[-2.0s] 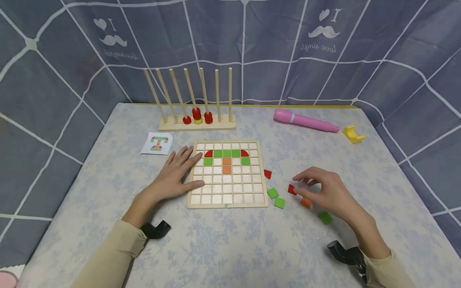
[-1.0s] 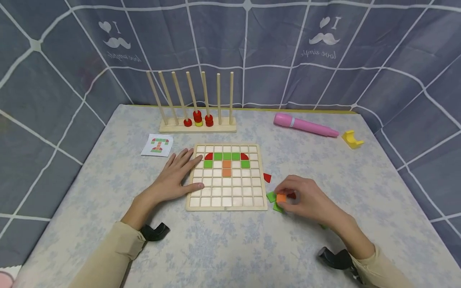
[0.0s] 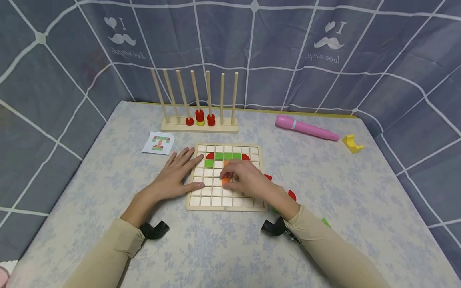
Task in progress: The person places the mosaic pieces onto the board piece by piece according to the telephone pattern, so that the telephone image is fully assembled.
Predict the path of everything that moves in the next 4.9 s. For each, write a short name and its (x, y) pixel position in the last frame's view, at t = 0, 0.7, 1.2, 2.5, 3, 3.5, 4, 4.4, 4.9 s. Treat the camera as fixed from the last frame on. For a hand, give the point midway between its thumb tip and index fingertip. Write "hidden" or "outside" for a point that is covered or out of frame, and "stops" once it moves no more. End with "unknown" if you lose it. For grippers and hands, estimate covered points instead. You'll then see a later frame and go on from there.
red quarter-circle tile: (292, 195) (292, 195) (292, 195) (246, 178) (237, 180) stops
right hand: (219, 184) (227, 183) (272, 183) (240, 181) (231, 183) (244, 175) (263, 175) (264, 179) (265, 180)

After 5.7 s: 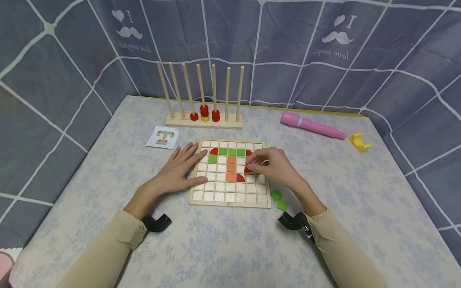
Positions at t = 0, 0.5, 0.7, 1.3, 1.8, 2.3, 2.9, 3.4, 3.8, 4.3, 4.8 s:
red quarter-circle tile: (248, 170) (221, 174) stops
green square tile: (276, 195) (276, 195) (276, 195) (276, 195) (276, 194) (277, 194) (247, 182) (220, 185) stops
right hand: (245, 167) (218, 170) (217, 175) (245, 169) (271, 190) (273, 197) (244, 181) (216, 183) (215, 184) (213, 188) (215, 182)

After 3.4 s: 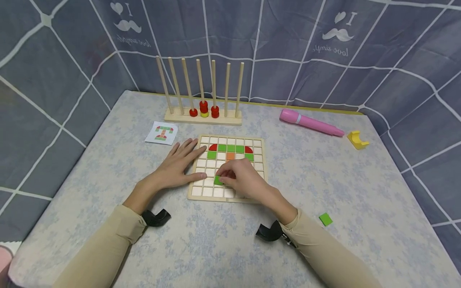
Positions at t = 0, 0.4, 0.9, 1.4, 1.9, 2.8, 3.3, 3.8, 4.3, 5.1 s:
green square tile: (326, 219) (326, 219) (326, 219) (326, 219) (326, 219) (326, 219) (325, 218) (323, 214) (262, 183) (230, 183)
right hand: (215, 179) (214, 180) (213, 184) (214, 179) (226, 173) (299, 195) (315, 216) (316, 215) (259, 186) (226, 186)

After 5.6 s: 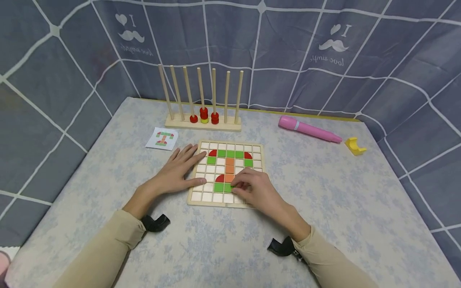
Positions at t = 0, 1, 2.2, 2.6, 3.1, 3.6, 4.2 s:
green square tile: (280, 208) (280, 208) (268, 192) (244, 188) (239, 188) stops
right hand: (230, 190) (276, 196) (268, 194) (244, 190) (236, 190) (227, 177) (276, 161)

